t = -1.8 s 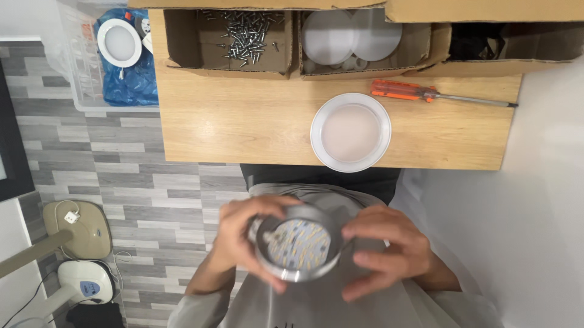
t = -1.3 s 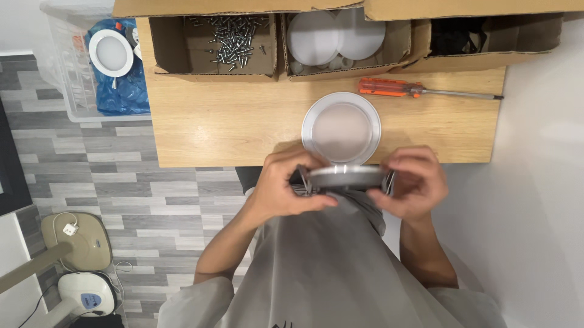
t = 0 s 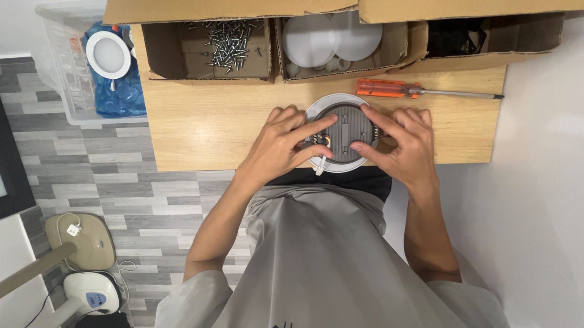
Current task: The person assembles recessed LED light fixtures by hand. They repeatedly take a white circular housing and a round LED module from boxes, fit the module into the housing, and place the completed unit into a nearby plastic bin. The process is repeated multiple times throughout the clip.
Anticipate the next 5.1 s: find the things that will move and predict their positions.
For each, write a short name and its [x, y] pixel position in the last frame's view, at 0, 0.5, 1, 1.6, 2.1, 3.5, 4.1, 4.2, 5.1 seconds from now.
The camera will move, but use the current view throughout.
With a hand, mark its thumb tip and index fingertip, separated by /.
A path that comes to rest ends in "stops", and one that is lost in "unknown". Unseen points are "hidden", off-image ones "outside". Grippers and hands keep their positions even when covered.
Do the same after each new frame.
dark gray round LED module: [345, 133] [343, 132] [342, 132] [344, 132] [347, 129] [355, 176] [343, 166] [339, 164] [333, 185]
white circular housing with diffuser: [339, 131] [339, 130] [340, 130] [341, 131] [345, 127] [377, 176] [361, 166] [356, 164] [354, 186]
left hand: [333, 155]/[336, 118] [331, 153]/[334, 119] [331, 155]/[334, 120] [339, 154]/[336, 121] [358, 158]/[370, 109] [372, 204]/[369, 138] [350, 188]/[352, 127] [345, 189]/[347, 126] [341, 227]/[322, 136]
right hand: [352, 142]/[364, 107] [350, 141]/[362, 108] [349, 142]/[360, 109] [347, 143]/[359, 109] [346, 143]/[364, 109] [362, 233]/[404, 134] [354, 211]/[377, 112] [349, 203]/[368, 108] [369, 207]/[343, 110]

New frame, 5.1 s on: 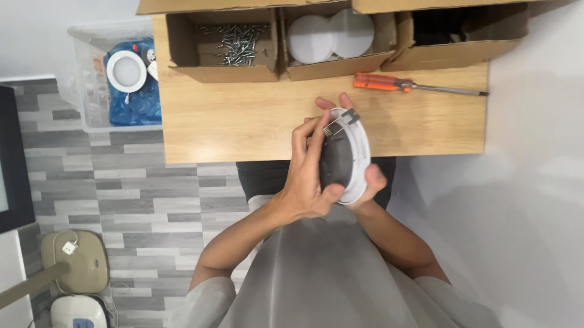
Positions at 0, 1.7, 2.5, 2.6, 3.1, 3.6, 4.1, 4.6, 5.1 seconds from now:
white circular housing with diffuser: [356, 155] [79, 80] [132, 106] stops
silver LED module with orange clips: hidden hidden hidden hidden hidden hidden outside outside [219, 124]
left hand: [345, 193]/[325, 112] [79, 82]/[81, 73] [143, 107]/[142, 104] [131, 101]/[137, 97] unknown
right hand: [370, 175]/[343, 94] [292, 138]/[300, 126] [291, 137]/[300, 126] [291, 140]/[299, 128] [294, 139]/[302, 124] [297, 138]/[304, 124] [296, 142]/[303, 128] [297, 144]/[301, 128] [331, 102]/[331, 92]

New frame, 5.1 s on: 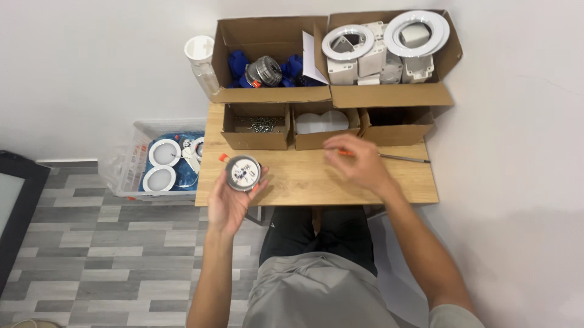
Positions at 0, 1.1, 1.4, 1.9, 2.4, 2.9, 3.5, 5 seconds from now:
silver LED module with orange clips: [244, 172] [271, 176] stops
white circular housing ring: [348, 43] [373, 25] [397, 133] [345, 178] [336, 176] [333, 173] [334, 175] [331, 170]
white diffuser disc: [308, 123] [308, 123] [308, 123] [308, 123] [317, 121] [317, 128] [331, 124] [337, 169]
left hand: [225, 170]/[242, 158] [259, 164]/[266, 161] [261, 166]/[265, 163] [280, 153]/[278, 144] [315, 120]/[324, 119] [306, 119]/[312, 117] [337, 148]/[337, 114] [342, 188]/[334, 171]
right hand: [324, 156]/[324, 150] [375, 36]/[374, 36] [425, 106]/[421, 115] [367, 164]/[365, 163] [359, 163]/[359, 170] [360, 162]/[360, 169] [361, 165]/[361, 172] [366, 166]/[359, 172]

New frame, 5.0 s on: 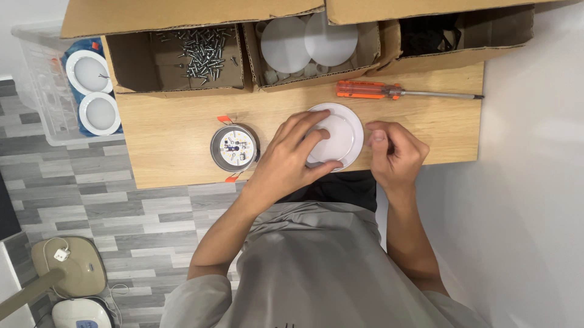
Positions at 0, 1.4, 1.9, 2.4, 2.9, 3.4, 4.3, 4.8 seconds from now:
silver LED module with orange clips: [235, 148] [235, 148] [235, 148] [235, 149] [251, 163] [317, 205] [327, 139] [325, 133]
white circular housing ring: [332, 137] [332, 137] [332, 137] [332, 137] [332, 137] [332, 137] [324, 134] [323, 130]
left hand: [340, 161]/[327, 137] [331, 159]/[330, 153] [326, 168]/[330, 155] [266, 165]/[223, 140] [271, 183]/[230, 152] [313, 230]/[310, 183] [318, 152]/[318, 115] [313, 146]/[314, 115]
right hand: [380, 126]/[366, 129] [370, 126]/[363, 129] [365, 125]/[362, 133] [367, 127]/[363, 135] [359, 143]/[355, 136] [333, 214]/[340, 192] [348, 124]/[336, 108] [335, 133]/[333, 109]

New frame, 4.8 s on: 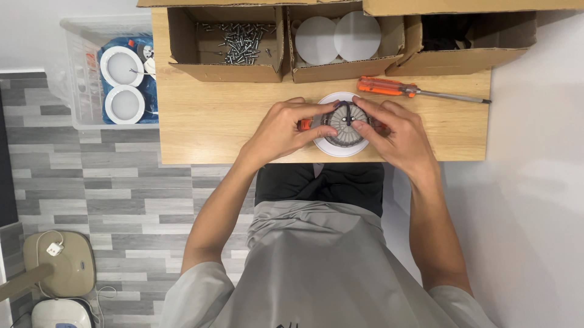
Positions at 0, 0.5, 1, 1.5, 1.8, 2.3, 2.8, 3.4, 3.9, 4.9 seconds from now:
silver LED module with orange clips: [345, 124] [343, 125] [342, 125] [343, 124] [353, 130] [350, 125] [347, 126] [345, 127] [346, 127] [367, 189]
white circular housing ring: [341, 124] [340, 125] [339, 125] [341, 125] [336, 122] [341, 122] [343, 122] [343, 123] [346, 124] [379, 185]
left hand: [334, 134]/[337, 106] [331, 134]/[334, 109] [332, 135]/[333, 110] [344, 144]/[350, 103] [362, 144]/[372, 101] [362, 141]/[365, 110] [357, 143]/[364, 112] [357, 144]/[368, 116] [359, 146]/[365, 119] [386, 206]/[394, 165]
right hand: [354, 124]/[354, 102] [353, 124]/[352, 103] [351, 125]/[352, 105] [349, 125]/[353, 107] [351, 126]/[362, 117] [361, 126]/[379, 114] [398, 116]/[389, 116] [401, 120]/[384, 118] [414, 138]/[403, 126] [408, 210]/[397, 129]

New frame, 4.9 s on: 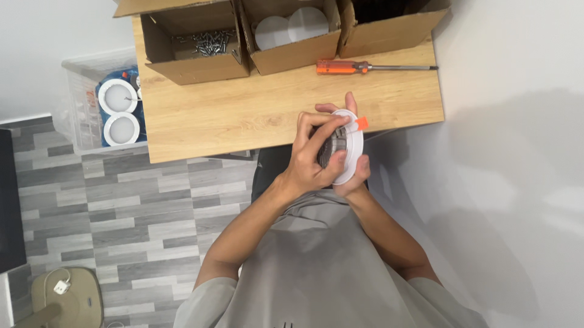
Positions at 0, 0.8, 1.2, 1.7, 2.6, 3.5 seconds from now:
silver LED module with orange clips: [332, 148] [327, 141] [313, 138] [304, 122] [244, 126] hidden
white circular housing ring: [347, 148] [344, 142] [332, 139] [318, 130] [277, 137] [106, 110]
white diffuser disc: hidden hidden hidden hidden [278, 138] [106, 111]
left hand: [345, 152]/[346, 115] [352, 151]/[339, 114] [339, 142]/[327, 108] [328, 152]/[302, 106] [211, 134]/[220, 109] [103, 120]/[100, 119]
right hand: [369, 158]/[354, 93] [368, 157]/[352, 87] [357, 136]/[331, 86] [339, 120]/[312, 86] [296, 121]/[289, 122] [299, 115]/[306, 92]

